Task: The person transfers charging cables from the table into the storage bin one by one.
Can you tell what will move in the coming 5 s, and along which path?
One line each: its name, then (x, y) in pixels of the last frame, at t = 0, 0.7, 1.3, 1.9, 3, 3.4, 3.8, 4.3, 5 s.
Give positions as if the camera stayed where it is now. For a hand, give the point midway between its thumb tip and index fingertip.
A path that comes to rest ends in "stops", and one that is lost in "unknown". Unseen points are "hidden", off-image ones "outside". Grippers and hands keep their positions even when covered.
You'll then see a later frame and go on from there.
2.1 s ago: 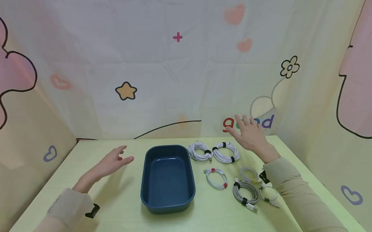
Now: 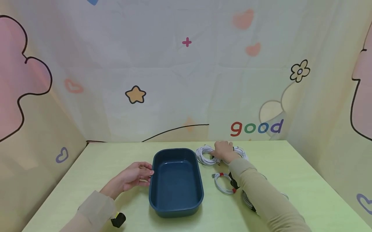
thick white cable coil with one black strap: (208, 155) (208, 154) (209, 146) (203, 142) (183, 151) (176, 158) (173, 163) (172, 166) (172, 169)
right hand: (214, 150) (214, 151) (215, 145) (210, 140) (190, 147) (185, 153) (182, 157) (181, 160) (181, 162)

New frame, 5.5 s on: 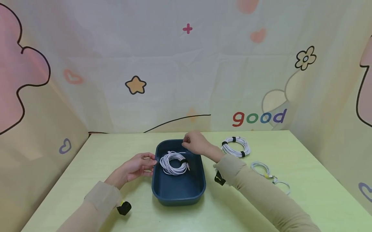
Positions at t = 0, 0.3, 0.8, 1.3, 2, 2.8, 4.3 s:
right hand: (186, 143) (199, 133) (220, 130) (236, 132) (245, 144) (245, 143) (240, 138)

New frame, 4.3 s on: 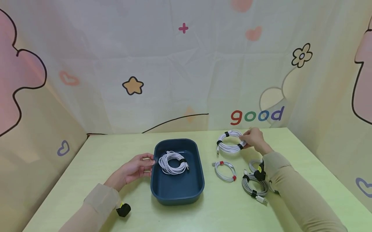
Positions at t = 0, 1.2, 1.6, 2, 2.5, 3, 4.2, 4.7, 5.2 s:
large white cable coil with three black straps: (231, 142) (223, 136) (218, 135) (213, 135) (207, 134) (201, 134) (188, 146) (185, 154) (181, 161)
right hand: (238, 136) (231, 132) (227, 130) (222, 130) (215, 128) (209, 128) (197, 136) (194, 141) (190, 148)

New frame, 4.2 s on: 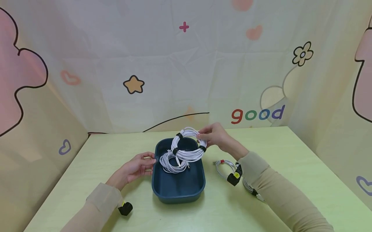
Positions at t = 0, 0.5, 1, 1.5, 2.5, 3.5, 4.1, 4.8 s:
large white cable coil with three black straps: (189, 145) (186, 152) (182, 160) (178, 167) (175, 178) stops
right hand: (198, 135) (195, 140) (191, 147) (187, 153) (182, 161) (222, 151) (224, 159) (224, 155)

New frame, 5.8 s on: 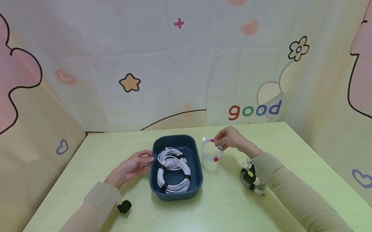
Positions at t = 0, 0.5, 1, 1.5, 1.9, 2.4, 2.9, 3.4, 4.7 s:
small white cable coil with red ties: (212, 150) (204, 145) (195, 142) (187, 143) (185, 144) (184, 144) stops
right hand: (215, 141) (208, 137) (199, 135) (193, 136) (191, 136) (190, 135) (196, 129) (214, 130) (251, 152)

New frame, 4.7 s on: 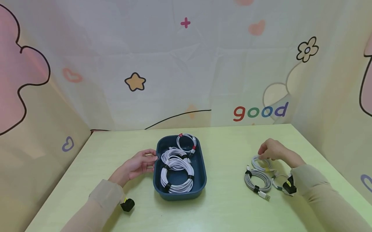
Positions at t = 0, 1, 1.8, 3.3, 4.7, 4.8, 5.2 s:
small white cable coil with yellow tie: (262, 164) (257, 160) (244, 152) (216, 143) (193, 144) (192, 144) (190, 153)
right hand: (256, 154) (257, 152) (244, 146) (218, 138) (197, 138) stops

